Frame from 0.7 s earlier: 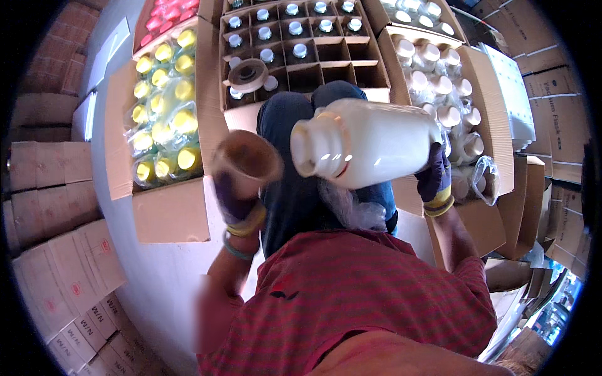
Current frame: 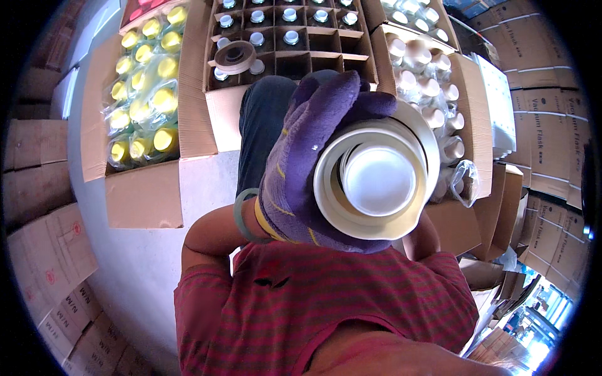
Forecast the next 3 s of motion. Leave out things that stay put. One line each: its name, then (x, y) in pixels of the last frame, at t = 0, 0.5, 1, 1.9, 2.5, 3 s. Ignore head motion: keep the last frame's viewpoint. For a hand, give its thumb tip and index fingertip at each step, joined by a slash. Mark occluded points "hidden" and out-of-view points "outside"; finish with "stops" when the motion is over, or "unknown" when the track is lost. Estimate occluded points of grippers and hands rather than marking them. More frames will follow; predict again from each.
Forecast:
cream vacuum flask with handle: (381, 174) (354, 158) (343, 183) (367, 109) (367, 147) (319, 136)
brown flask cup lid: hidden hidden hidden (307, 195) (289, 172) (308, 197)
left hand: (370, 218)/(344, 65) (371, 213)/(351, 72) (355, 195)/(355, 112) (308, 207)/(292, 155) (294, 211)/(278, 135) (260, 189)/(255, 167)
right hand: (414, 139)/(379, 123) (395, 123)/(359, 111) (397, 124)/(362, 112) (424, 149)/(416, 129) (426, 159)/(423, 139) (335, 130)/(332, 96)

